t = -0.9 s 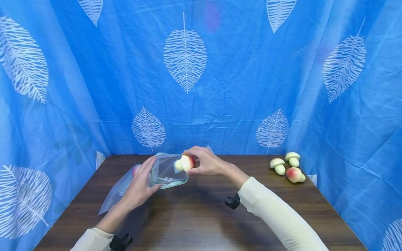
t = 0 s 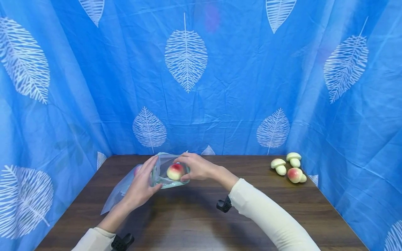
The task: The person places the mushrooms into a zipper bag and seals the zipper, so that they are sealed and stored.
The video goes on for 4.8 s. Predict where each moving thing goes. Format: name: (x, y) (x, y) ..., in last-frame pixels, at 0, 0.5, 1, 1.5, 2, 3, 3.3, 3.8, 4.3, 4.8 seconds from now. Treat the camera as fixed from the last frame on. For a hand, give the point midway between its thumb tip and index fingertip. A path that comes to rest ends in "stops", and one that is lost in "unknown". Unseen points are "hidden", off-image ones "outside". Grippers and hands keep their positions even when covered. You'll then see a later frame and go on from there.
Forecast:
left hand: (162, 171) (161, 171) (158, 169) (155, 167) stops
right hand: (177, 173) (184, 170) (200, 167) (221, 165) (241, 164) (265, 162) (274, 162) (288, 163) (301, 170) (301, 176)

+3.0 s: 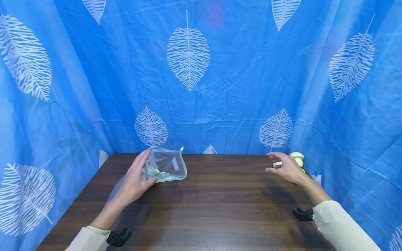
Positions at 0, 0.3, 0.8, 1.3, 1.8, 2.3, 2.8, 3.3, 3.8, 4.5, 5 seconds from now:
red-capped toy mushroom: (299, 176) (299, 176) (299, 176) (299, 176) (298, 175) (298, 175) (300, 174) (297, 168) (285, 165) (267, 162) (257, 162)
right hand: (268, 162) (277, 162) (291, 163) (303, 170) (304, 176) (306, 178) (306, 176) (303, 171) (290, 168) (273, 164) (262, 163)

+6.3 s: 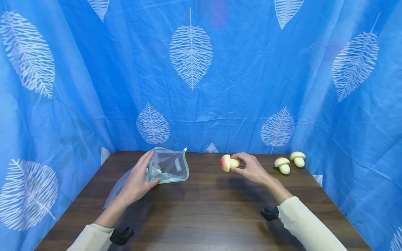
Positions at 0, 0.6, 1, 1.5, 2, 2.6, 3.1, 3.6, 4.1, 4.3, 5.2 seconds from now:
red-capped toy mushroom: (229, 163) (208, 160) (195, 161) (179, 169) (162, 170) stops
right hand: (233, 165) (212, 162) (199, 163) (184, 166) (181, 170) (192, 167) (210, 162) (228, 157) (240, 156) (245, 155) (268, 155)

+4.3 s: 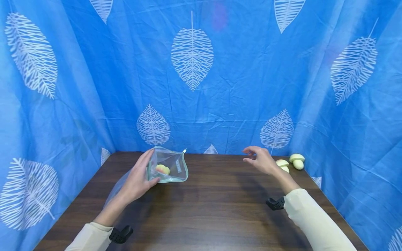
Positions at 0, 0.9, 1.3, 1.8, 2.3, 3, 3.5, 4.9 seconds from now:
red-capped toy mushroom: (283, 165) (283, 165) (283, 165) (283, 165) (282, 166) (280, 165) (274, 164) (243, 158)
right hand: (245, 157) (268, 157) (280, 159) (289, 169) (289, 173) (287, 170) (280, 168) (249, 161)

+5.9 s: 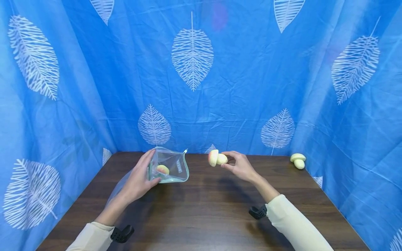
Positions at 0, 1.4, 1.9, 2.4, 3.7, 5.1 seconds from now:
clear zipper bag: (155, 174) (156, 173) (156, 173) (155, 172) (147, 167) (142, 165)
red-capped toy mushroom: (163, 170) (163, 170) (163, 170) (163, 170) (153, 175) (151, 169)
red-capped toy mushroom: (217, 158) (180, 164) (177, 169) (175, 168) (165, 163) (161, 161)
left hand: (159, 164) (160, 164) (161, 163) (159, 162) (148, 154) (142, 146)
right hand: (223, 161) (185, 166) (182, 169) (187, 166) (243, 158) (284, 158)

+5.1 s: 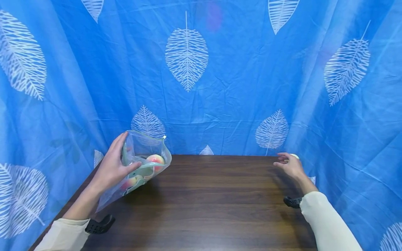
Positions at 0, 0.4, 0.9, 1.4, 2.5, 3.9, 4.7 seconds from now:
red-capped toy mushroom: (144, 172) (145, 173) (147, 174) (148, 175) hidden (149, 179) hidden
pale toy mushroom: (295, 156) (295, 156) (291, 160) (291, 160) (277, 157) (242, 157) (225, 157)
right hand: (278, 159) (287, 162) (297, 164) (297, 165) (284, 161) (247, 159) (229, 160)

